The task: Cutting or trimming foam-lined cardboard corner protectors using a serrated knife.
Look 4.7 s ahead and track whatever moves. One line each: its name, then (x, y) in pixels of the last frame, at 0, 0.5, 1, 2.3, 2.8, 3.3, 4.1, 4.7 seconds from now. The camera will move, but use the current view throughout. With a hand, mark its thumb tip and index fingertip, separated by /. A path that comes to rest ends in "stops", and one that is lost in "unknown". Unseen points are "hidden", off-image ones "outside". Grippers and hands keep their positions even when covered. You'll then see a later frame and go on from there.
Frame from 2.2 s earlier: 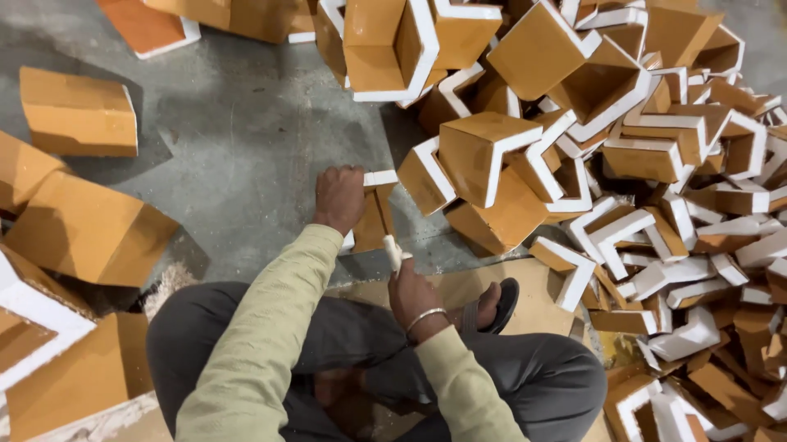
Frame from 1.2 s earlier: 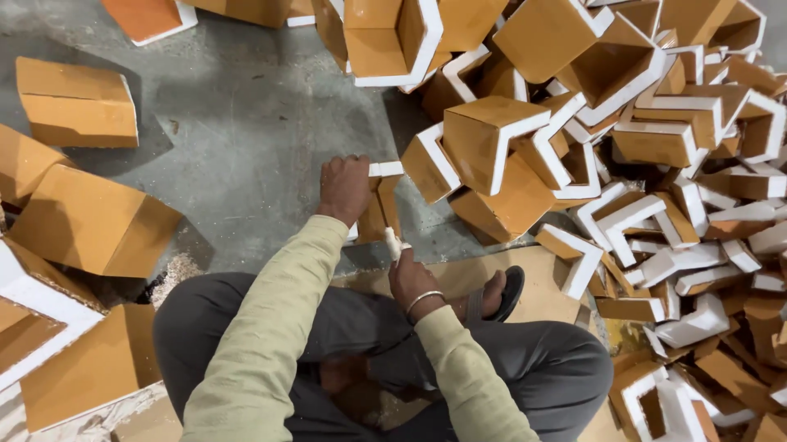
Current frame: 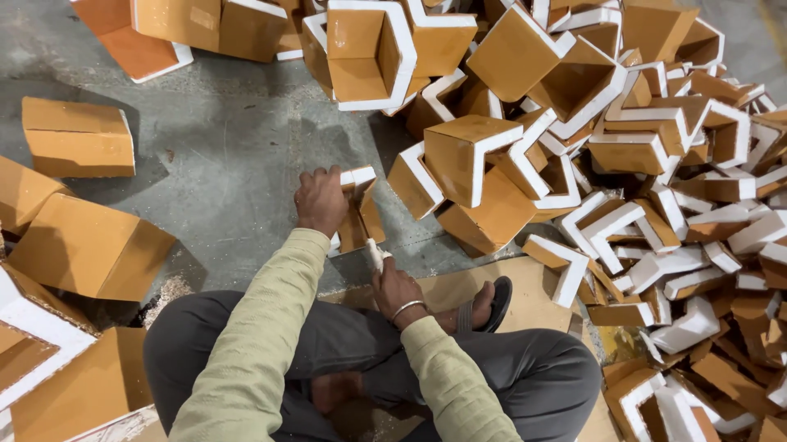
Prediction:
white-handled serrated knife: (371, 243) (370, 241) (374, 242) (372, 239) (380, 269) (375, 240) (368, 249) (366, 246)
tan foam-lined corner protector: (352, 211) (347, 205) (347, 198) (345, 196) (344, 212) (338, 202) (332, 197) (329, 196)
left hand: (340, 192)/(335, 176) (342, 182)/(333, 163) (339, 175)/(330, 160) (338, 173)/(329, 159) (337, 186)/(330, 179) (338, 157)/(329, 150) (342, 220)/(336, 202) (337, 214)/(336, 208)
right hand: (375, 272)/(388, 265) (376, 271)/(387, 266) (381, 278)/(393, 273) (377, 273)/(390, 266) (389, 305)/(401, 301) (383, 278)/(396, 272) (373, 289)/(387, 278) (369, 280)/(385, 262)

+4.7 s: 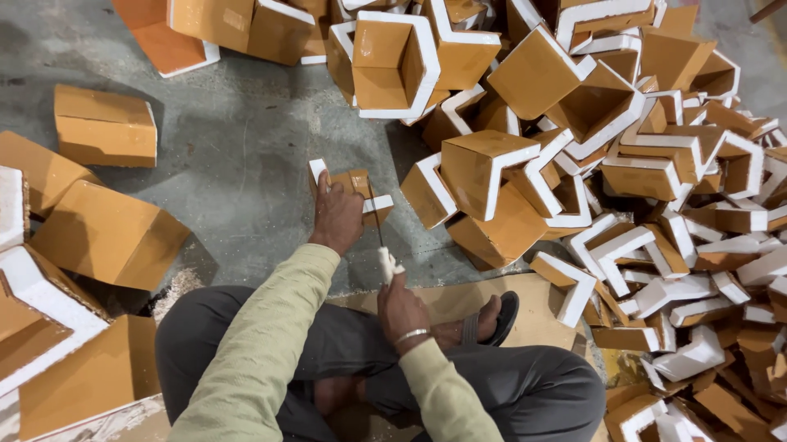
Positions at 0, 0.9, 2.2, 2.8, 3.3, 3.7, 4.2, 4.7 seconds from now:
white-handled serrated knife: (382, 248) (375, 214) (384, 253) (377, 230) (394, 246) (399, 265) (395, 268) (396, 244)
tan foam-lined corner protector: (349, 196) (349, 192) (356, 189) (356, 188) (370, 227) (373, 227) (370, 228) (373, 209)
left hand: (356, 214)/(356, 208) (367, 215)/(358, 208) (362, 214)/(362, 207) (368, 216)/(364, 204) (396, 232)/(373, 204) (416, 214)/(384, 195) (412, 206)/(381, 189) (407, 185)/(374, 174)
right hand: (383, 282)/(400, 265) (380, 250)/(391, 249) (389, 285)/(399, 278) (385, 265)/(392, 260) (399, 274)/(411, 272) (407, 298)/(417, 294) (403, 298)/(414, 292) (404, 281)/(415, 281)

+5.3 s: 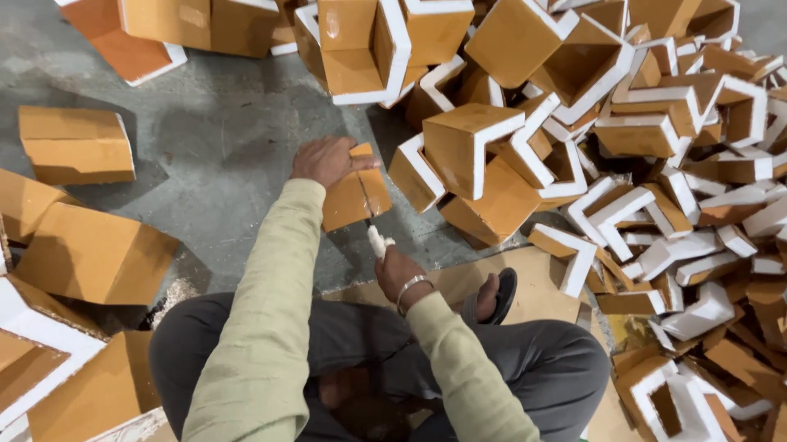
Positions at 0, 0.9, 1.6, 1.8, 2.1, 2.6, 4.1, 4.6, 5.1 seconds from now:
white-handled serrated knife: (371, 228) (358, 303) (392, 272) (394, 266) (395, 259) (390, 271) (380, 289) (421, 215) (399, 224)
tan foam-lined corner protector: (349, 192) (512, 181) (252, 186) outside outside outside stops
foam-lined corner protector with orange interior: (470, 147) (470, 147) (470, 147) (470, 147) (470, 147) (470, 147) (478, 119) (301, 166) (341, 217)
left hand: (381, 166)/(353, 146) (642, 204)/(636, 98) (240, 208)/(186, 183) outside outside outside (462, 112)/(425, 87) (263, 139)/(259, 139) (321, 182)/(308, 186)
right hand: (379, 259)/(390, 262) (370, 315)/(369, 309) (413, 300)/(419, 278) unknown

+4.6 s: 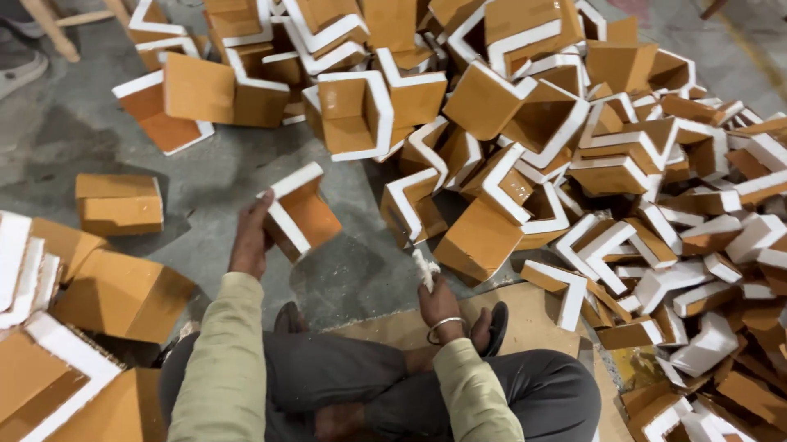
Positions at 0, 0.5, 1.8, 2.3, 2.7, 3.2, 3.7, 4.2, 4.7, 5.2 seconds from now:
white-handled serrated knife: (417, 254) (391, 259) (364, 268) (362, 268) (362, 269) (361, 262) (356, 253) (358, 254) (364, 263) (368, 275)
foam-lined corner protector with orange interior: (303, 214) (340, 258) (338, 252) (342, 253) stops
left hand: (270, 193)/(269, 195) (321, 227)/(313, 234) (332, 250)/(299, 232) (336, 234)/(329, 225) (336, 236)/(327, 226) (330, 235)/(327, 230) (325, 234)/(327, 229) (328, 233)/(328, 228) stops
right hand: (419, 286)/(432, 276) (394, 295)/(405, 283) (369, 301)/(381, 288) (369, 303)/(381, 290) (368, 305)/(380, 289) (368, 296)/(380, 283) (363, 288)/(377, 277) (365, 282)/(376, 267) (373, 289)/(382, 279) (376, 302)/(384, 285)

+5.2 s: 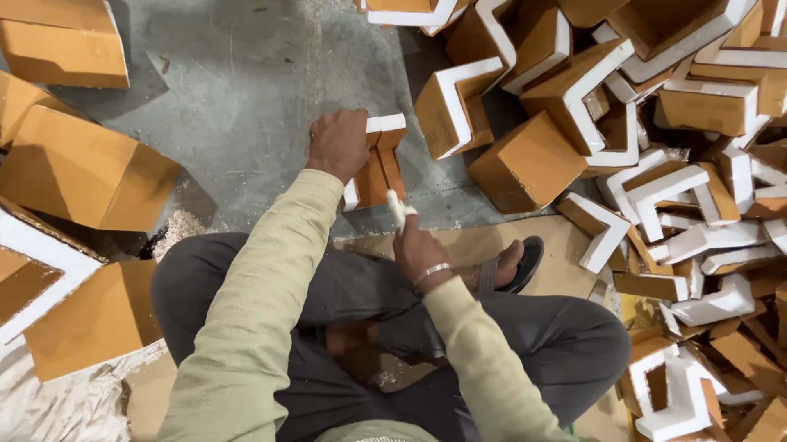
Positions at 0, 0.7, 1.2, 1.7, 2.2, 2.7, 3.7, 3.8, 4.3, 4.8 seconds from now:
white-handled serrated knife: (392, 194) (394, 200) (394, 194) (399, 212) (407, 217) (388, 178) (377, 152) (375, 160) (376, 158) (378, 170)
foam-lined corner protector with orange interior: (373, 163) (379, 167) (373, 156) (369, 153) (366, 158) (352, 132) (347, 126) (347, 130) (349, 123) (351, 124)
left hand: (359, 140)/(359, 126) (363, 140)/(363, 130) (349, 127)/(352, 117) (349, 132)/(343, 117) (358, 117)/(333, 107) (351, 159)/(353, 146) (370, 157)/(356, 145) stops
right hand: (398, 227)/(408, 209) (400, 237)/(411, 229) (401, 228)/(411, 222) (405, 250)/(417, 241) (413, 263)/(427, 250) (392, 222)/(407, 213) (387, 196)/(399, 179) (384, 200)/(395, 183) (383, 202)/(394, 191) (384, 212)/(395, 198)

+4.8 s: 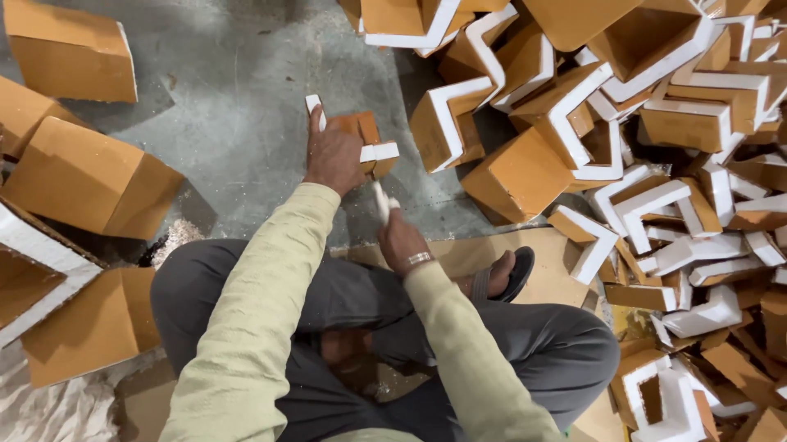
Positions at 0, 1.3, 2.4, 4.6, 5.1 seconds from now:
white-handled serrated knife: (378, 185) (406, 231) (423, 253) (397, 257) (399, 263)
foam-lined corner protector with orange interior: (352, 141) (368, 169) (365, 161) hidden hidden
left hand: (366, 173)/(359, 160) (421, 163)/(385, 139) (405, 138)/(375, 121) unknown
right hand: (383, 226)/(393, 213) (415, 266)/(427, 260) (430, 286)/(441, 281) (408, 289)/(419, 280) (411, 293)/(419, 281)

